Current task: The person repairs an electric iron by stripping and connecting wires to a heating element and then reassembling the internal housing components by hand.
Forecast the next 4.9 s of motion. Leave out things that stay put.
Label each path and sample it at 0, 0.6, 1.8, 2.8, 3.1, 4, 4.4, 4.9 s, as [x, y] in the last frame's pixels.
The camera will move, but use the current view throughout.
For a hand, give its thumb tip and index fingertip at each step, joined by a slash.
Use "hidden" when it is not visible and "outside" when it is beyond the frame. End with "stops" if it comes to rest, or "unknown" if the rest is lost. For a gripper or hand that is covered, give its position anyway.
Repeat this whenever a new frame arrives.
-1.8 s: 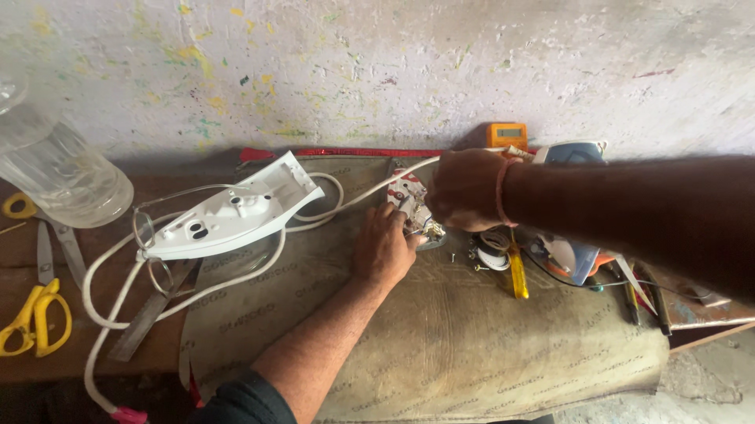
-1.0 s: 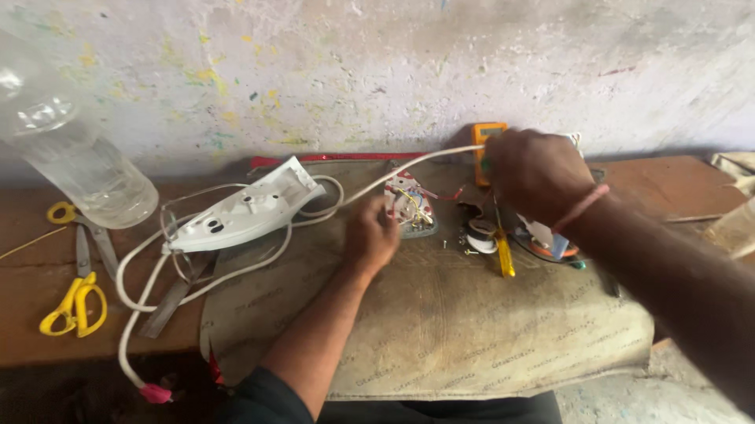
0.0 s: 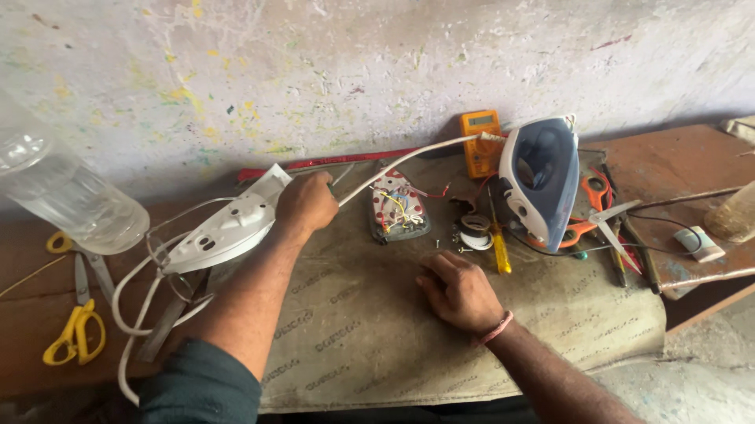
iron soleplate with heating element and wires: [398, 207] [400, 204] [400, 205] [404, 222] [401, 212] [381, 211] stops
small piece of brown sandpaper: [461, 205] [461, 205] [461, 205] [461, 205] [461, 205] [456, 195] [452, 190] [429, 228]
left hand: [331, 191]/[329, 179] [387, 230]/[383, 201] [403, 203]/[390, 202] [393, 216]/[389, 222] [360, 203]/[375, 202] [357, 197]/[372, 196] [362, 196]/[368, 202] [360, 195]/[383, 197]
right hand: [422, 281]/[423, 264] [424, 274]/[424, 262] [430, 273]/[430, 263] [424, 237]/[408, 237] [430, 228]/[415, 228] [451, 193]/[455, 195] [457, 199]/[471, 191] [456, 265]/[442, 220]

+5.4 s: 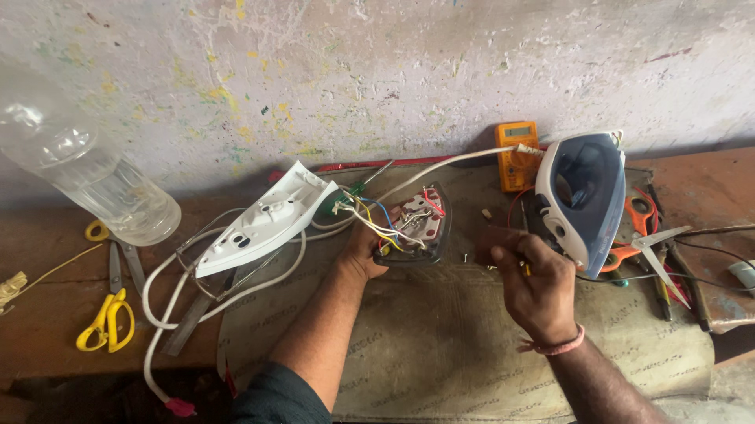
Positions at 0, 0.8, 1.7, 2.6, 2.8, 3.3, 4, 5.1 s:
iron soleplate with heating element and wires: [416, 226] [432, 229] [450, 252] [450, 252] [450, 252] [450, 252] [422, 229] [420, 225]
small piece of brown sandpaper: [493, 243] [501, 265] [471, 248] [492, 243] [481, 257] [456, 321] [437, 245] [435, 239]
left hand: [398, 208]/[415, 207] [418, 211]/[406, 199] [443, 243]/[448, 230] [473, 238]/[473, 236] [470, 257]/[473, 254] [444, 325]/[435, 321] [390, 249]/[395, 227] [419, 270]/[407, 232]
right hand: [496, 249]/[495, 243] [494, 273]/[498, 266] [480, 276]/[480, 253] [491, 271]/[491, 244] [490, 272]/[486, 258] [471, 326]/[463, 316] [452, 269]/[436, 240] [453, 256]/[433, 234]

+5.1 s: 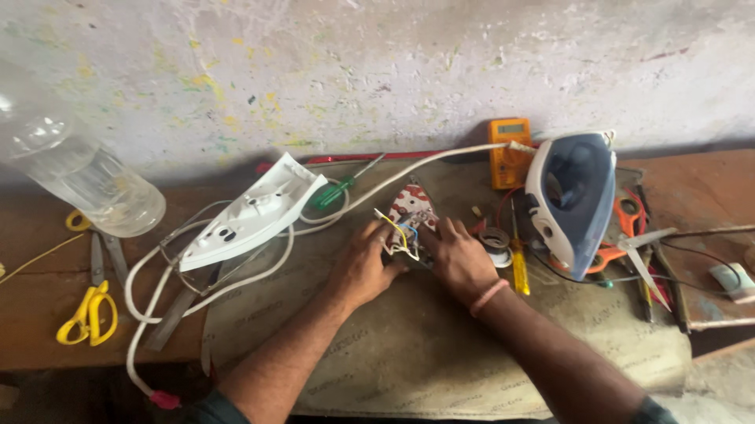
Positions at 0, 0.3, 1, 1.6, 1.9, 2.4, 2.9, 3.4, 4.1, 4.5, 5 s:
small piece of brown sandpaper: [425, 236] [427, 238] [422, 240] hidden hidden hidden [422, 237] hidden hidden hidden [482, 226]
right hand: [441, 253]/[423, 231] [439, 252]/[422, 228] [435, 243]/[423, 236] [436, 244]/[428, 230] [437, 240]/[427, 231] [438, 241]/[432, 234] [436, 238]/[430, 233] [434, 241]/[426, 232] [437, 244]/[428, 234] [439, 246]/[424, 235] [497, 201]/[517, 159]

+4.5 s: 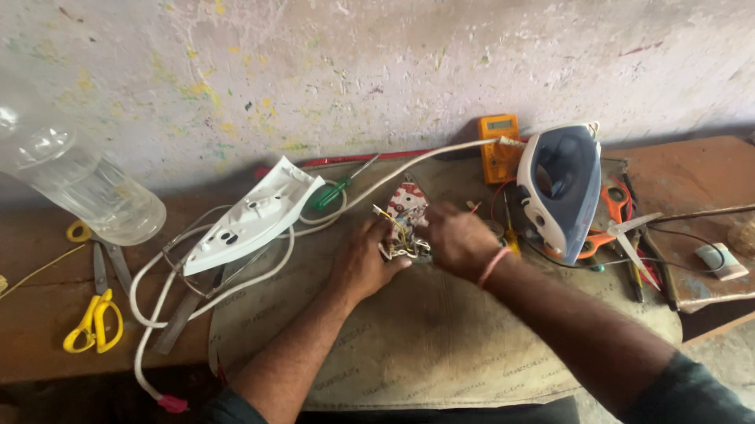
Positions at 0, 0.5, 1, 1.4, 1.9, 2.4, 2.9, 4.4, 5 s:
iron soleplate with heating element and wires: [406, 220] [409, 224] [412, 225] [415, 226] [416, 228] [413, 229] [408, 208] [401, 192] [401, 199]
small piece of brown sandpaper: hidden [475, 218] [468, 231] [464, 240] [459, 251] [459, 251] [459, 251] hidden hidden
yellow-handled screwdriver: [511, 239] [511, 239] [528, 252] [588, 273] [534, 311] [548, 309] [611, 276] [432, 177] [418, 185]
left hand: [408, 265]/[393, 226] [403, 263]/[389, 221] [406, 257]/[395, 233] [392, 254]/[393, 232] [387, 247]/[395, 232] [406, 239]/[406, 232] [397, 197]/[387, 207] [387, 191]/[388, 192] [392, 195]/[388, 202]
right hand: [435, 242]/[419, 232] [487, 194]/[505, 152] [521, 261]/[531, 241] [588, 266]/[612, 250] [488, 303]/[495, 286] [475, 295]/[475, 287] [498, 252]/[494, 237] [420, 190]/[430, 183] [415, 195]/[423, 189]

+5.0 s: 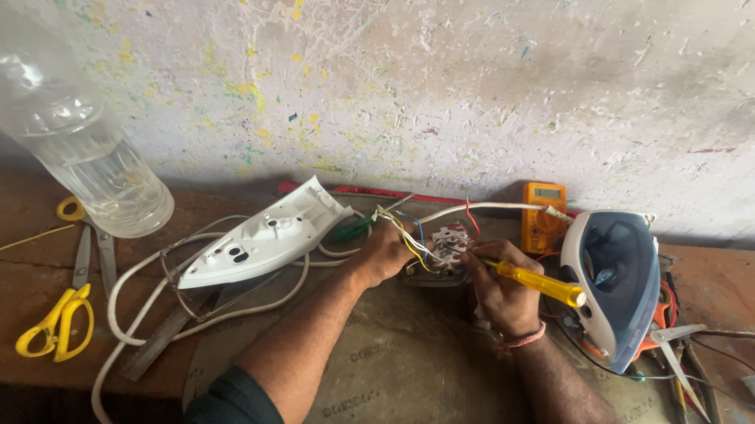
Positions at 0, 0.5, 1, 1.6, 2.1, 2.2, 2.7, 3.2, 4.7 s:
iron soleplate with heating element and wires: [440, 252] [439, 252] [439, 252] [444, 253] [435, 268] [438, 268] [439, 268] [470, 253] [446, 257]
yellow-handled screwdriver: [528, 278] [528, 278] [528, 274] [579, 270] [601, 229] [600, 225] [584, 218] [606, 218] [523, 215]
left hand: [432, 246]/[424, 251] [430, 247]/[425, 251] [432, 249]/[421, 250] [433, 254]/[419, 255] [423, 251]/[422, 244] [418, 257]/[440, 240] [422, 271]/[434, 269] [453, 255]/[464, 235] [427, 228]/[421, 215]
right hand: [465, 256]/[474, 251] [466, 254]/[476, 252] [468, 255]/[476, 250] [510, 250]/[511, 255] [549, 236]/[549, 228] [546, 234]/[540, 233] [537, 234]/[535, 239] [555, 231]/[551, 232] [481, 244]/[473, 235]

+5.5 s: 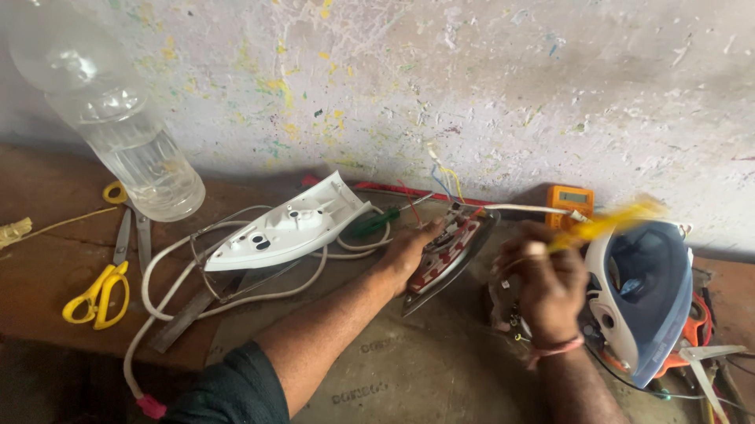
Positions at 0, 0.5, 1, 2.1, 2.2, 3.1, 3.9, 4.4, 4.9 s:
iron soleplate with heating element and wires: [448, 253] [439, 261] [438, 260] [438, 274] stops
yellow-handled screwdriver: [590, 230] [570, 285] [565, 282] [527, 272] [529, 271] [547, 272] [534, 281] [530, 285] [529, 287]
left hand: [438, 218]/[453, 233] [445, 227]/[444, 253] [445, 229]/[445, 254] [455, 236]/[449, 256] [455, 237]/[448, 251] [454, 236]/[445, 254] [453, 240]/[449, 250] stops
right hand: [519, 246]/[513, 232] [503, 257]/[506, 245] [495, 258]/[504, 248] [469, 256]/[481, 252] [472, 256]/[482, 251] [480, 257]/[488, 252] [468, 262]/[477, 257] [462, 266]/[472, 262] [464, 264]/[474, 262]

